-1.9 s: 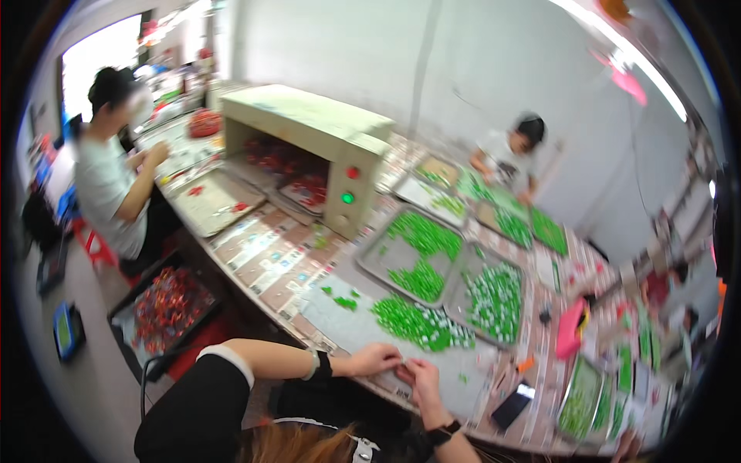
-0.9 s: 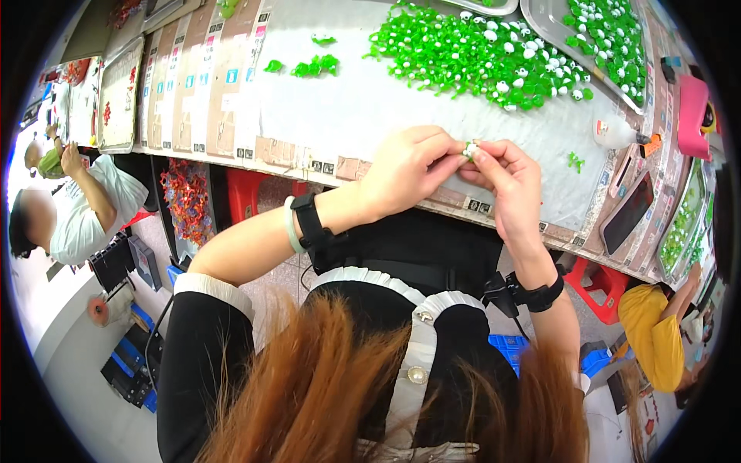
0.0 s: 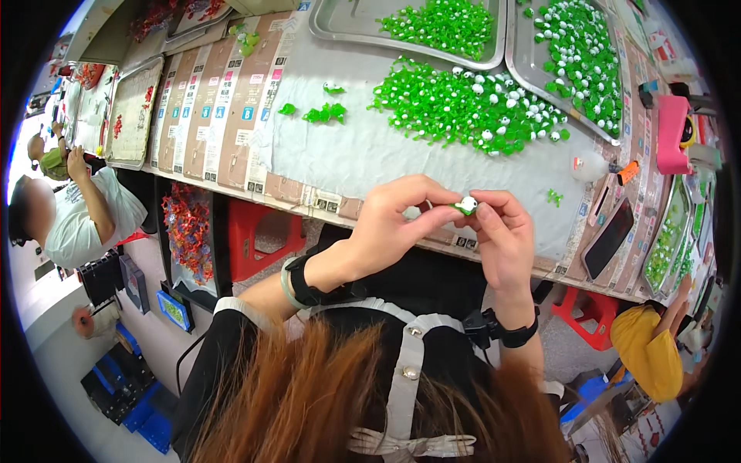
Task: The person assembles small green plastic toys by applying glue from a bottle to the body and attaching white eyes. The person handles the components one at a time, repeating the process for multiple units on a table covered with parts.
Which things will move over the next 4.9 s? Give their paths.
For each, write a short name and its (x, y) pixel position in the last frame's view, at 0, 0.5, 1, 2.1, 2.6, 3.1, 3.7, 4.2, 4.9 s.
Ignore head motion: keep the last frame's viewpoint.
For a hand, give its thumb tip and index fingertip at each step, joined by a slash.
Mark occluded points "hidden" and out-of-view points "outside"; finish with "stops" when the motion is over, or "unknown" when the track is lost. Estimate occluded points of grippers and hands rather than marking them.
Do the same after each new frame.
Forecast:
green and white toy figure: (467, 206) (464, 202) (344, 104) stops
glue bottle with needle tip: (592, 167) (592, 167) (592, 167) (602, 172) (485, 212) (498, 201) (534, 218) (522, 238) (537, 243)
small green toy body: hidden hidden hidden (393, 132) (449, 178) (449, 176) (440, 165) (439, 176) (440, 182)
left hand: (453, 213)/(458, 199) (450, 213)/(447, 209) (348, 122)/(343, 90) (384, 136)/(390, 130) (438, 180)/(444, 165) (436, 171)/(448, 166) (421, 165)/(434, 165) (419, 171)/(432, 175) (422, 179)/(433, 169)
right hand: (485, 206)/(475, 194) (482, 200)/(469, 196) (488, 442)/(448, 436) (591, 170)/(594, 166) (472, 231)/(468, 188) (497, 214)/(482, 172) (518, 238)/(560, 210) (494, 261)/(553, 231) (536, 265)/(567, 237)

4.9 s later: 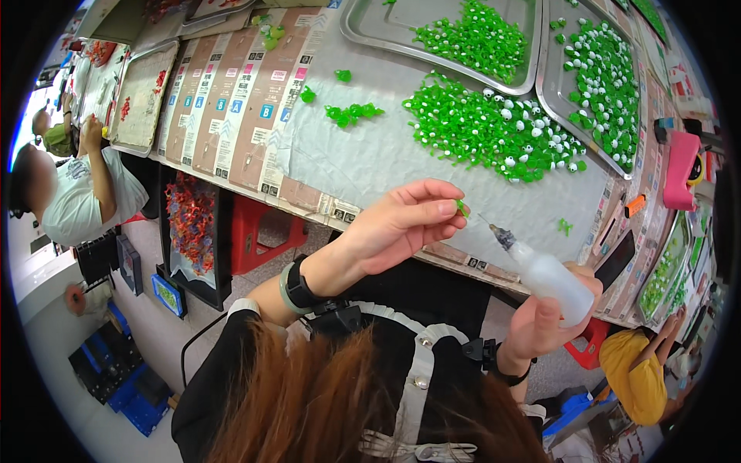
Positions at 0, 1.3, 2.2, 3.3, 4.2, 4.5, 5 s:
glue bottle with needle tip: (550, 281) (608, 202) (600, 199) stops
small green toy body: (462, 208) (456, 191) (439, 193) (466, 211) (469, 233) (468, 237) (476, 241)
green toy head with white face: hidden hidden (528, 176) (493, 221) (478, 230) (476, 235) (488, 240)
left hand: (445, 204)/(457, 195) (440, 190)/(452, 188) (431, 193)/(437, 187) (455, 212)/(461, 201) (458, 231)/(465, 223) (455, 238)/(462, 230) (471, 249)/(485, 226)
right hand: (547, 303)/(576, 275) (599, 201)/(618, 199) (535, 185)/(536, 174) (499, 228)/(502, 208) (485, 238)/(485, 229) (482, 240)/(482, 233) (495, 246)/(495, 236)

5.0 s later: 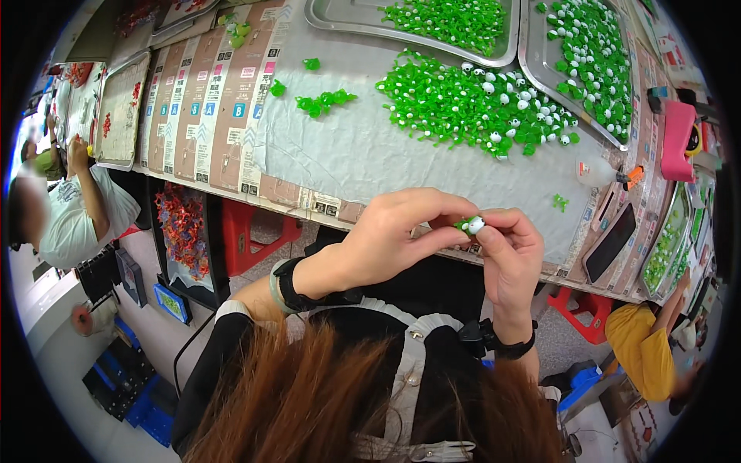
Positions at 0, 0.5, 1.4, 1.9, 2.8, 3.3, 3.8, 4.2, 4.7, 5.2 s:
small green toy body: (463, 226) (467, 224) (473, 220) (469, 217) (472, 216) (467, 212) (458, 203) stops
green toy head with white face: (476, 225) (480, 225) (486, 219) (478, 215) (478, 209) (475, 209) (466, 202) stops
left hand: (458, 236)/(471, 210) (456, 227)/(466, 217) (462, 226)/(472, 207) (459, 221)/(461, 204) (461, 222)/(466, 208) (456, 216)/(465, 200) (449, 207)/(457, 198) (446, 203)/(451, 198) stops
right hand: (484, 230)/(484, 219) (481, 236)/(491, 229) (495, 226)/(496, 213) (492, 215)/(484, 210) (488, 211)/(481, 204) (486, 212)/(485, 203) (475, 205)/(474, 198) (470, 205)/(467, 200) (472, 200)/(469, 191) (468, 207)/(465, 198)

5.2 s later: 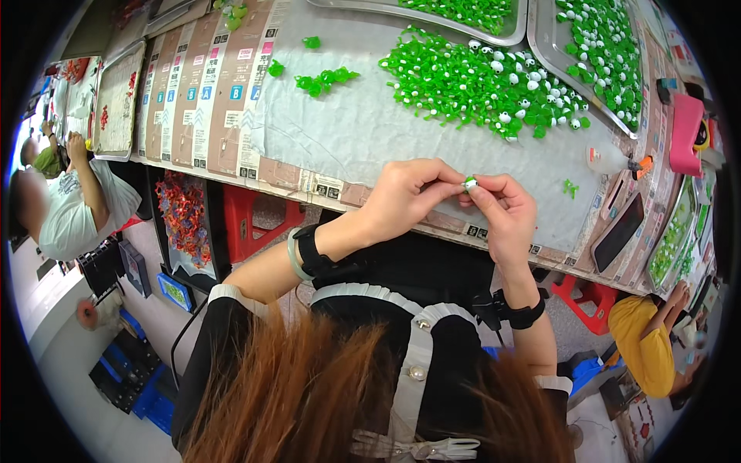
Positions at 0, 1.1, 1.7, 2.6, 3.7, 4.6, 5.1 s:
small green toy body: (464, 185) (463, 185) (463, 184) (478, 202) hidden hidden hidden
green toy head with white face: (470, 183) (471, 183) (471, 182) (487, 199) (503, 224) (507, 212) (504, 211)
left hand: (451, 187)/(456, 181) (456, 188)/(465, 176) (456, 188)/(463, 177) (464, 206)/(474, 192) (474, 228)/(487, 215) (483, 216)/(493, 198) (483, 209)/(490, 200)
right hand: (477, 190)/(474, 181) (482, 185)/(476, 181) (481, 183)/(475, 183) (490, 215)/(495, 193) (497, 238)/(514, 223) (499, 219)/(517, 204) (494, 224)/(516, 209)

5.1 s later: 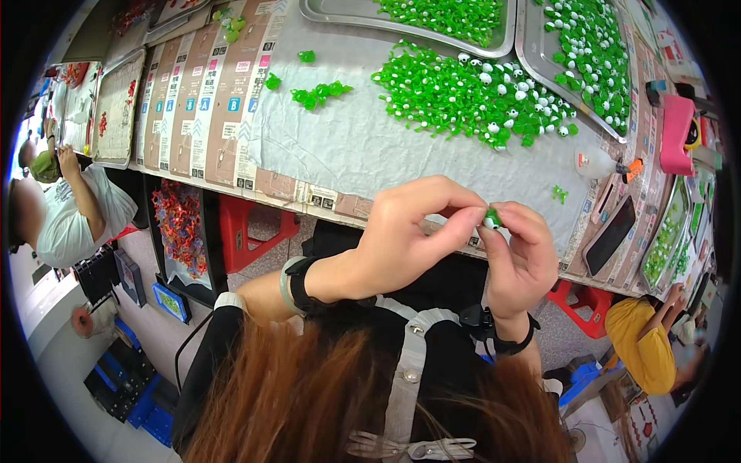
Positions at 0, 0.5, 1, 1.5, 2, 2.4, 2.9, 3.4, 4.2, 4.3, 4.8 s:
glue bottle with needle tip: (596, 164) (596, 164) (596, 164) (596, 164) (586, 219) (564, 270) (555, 272) (549, 267) (592, 253) (596, 246) (576, 225)
small green toy body: hidden hidden (480, 216) hidden hidden hidden hidden hidden (448, 203) (444, 206) (442, 199)
green toy head with white face: (491, 218) (492, 217) (492, 214) (462, 187) (462, 187) (458, 193) (460, 192) (459, 194) (449, 189) (445, 186) (445, 180)
left hand: (470, 216)/(477, 207) (469, 220)/(476, 211) (468, 227)/(475, 202) (456, 203)/(465, 178) (458, 204)/(468, 169) (451, 210)/(464, 180) (451, 209)/(468, 177) (450, 210)/(468, 179) (446, 206)/(456, 178) (439, 199)/(450, 175) (431, 182)/(455, 153)
right hand: (482, 230)/(503, 215) (486, 228)/(502, 218) (493, 223)/(500, 208) (577, 198)/(602, 197) (589, 232)/(589, 195) (561, 299)/(588, 251) (551, 301)/(579, 255) (539, 294)/(573, 252) (606, 283)/(604, 240) (605, 279)/(602, 232) (575, 248)/(586, 214)

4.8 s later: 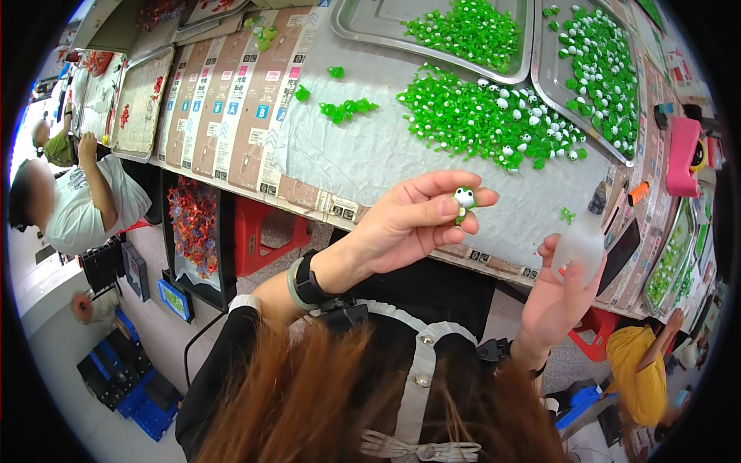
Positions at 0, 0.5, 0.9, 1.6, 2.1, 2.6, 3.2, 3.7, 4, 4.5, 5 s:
glue bottle with needle tip: (581, 244) (576, 241) (577, 237) (570, 228) (558, 234) (565, 245) (561, 271) (552, 269) (558, 271) (555, 270) (551, 266)
small green toy body: (461, 214) (462, 207) (409, 172) (340, 132) stops
green toy head with white face: (464, 197) (469, 194) (390, 144) (347, 126) stops
small green toy body: hidden hidden hidden (409, 135) (455, 186) (465, 189) (469, 187) (475, 197) (474, 196) (470, 197) (472, 202)
left hand: (450, 199)/(473, 173) (452, 191)/(485, 179) (396, 155)/(397, 143) (408, 141)/(408, 129) (439, 174)/(458, 174) (445, 182)/(462, 176) (447, 187)/(462, 182) (450, 191)/(467, 194) (453, 193)/(468, 191) (452, 195)/(463, 186) (455, 199)/(465, 189)
right hand: (579, 265)/(591, 234) (578, 262)/(588, 229) (580, 255)/(589, 228) (572, 244)/(582, 222) (559, 254)/(571, 225) (558, 267)/(582, 235) (536, 302)/(590, 263) (518, 295)/(580, 265) (531, 299)/(584, 266) (539, 295)/(579, 264) (533, 294)/(574, 263)

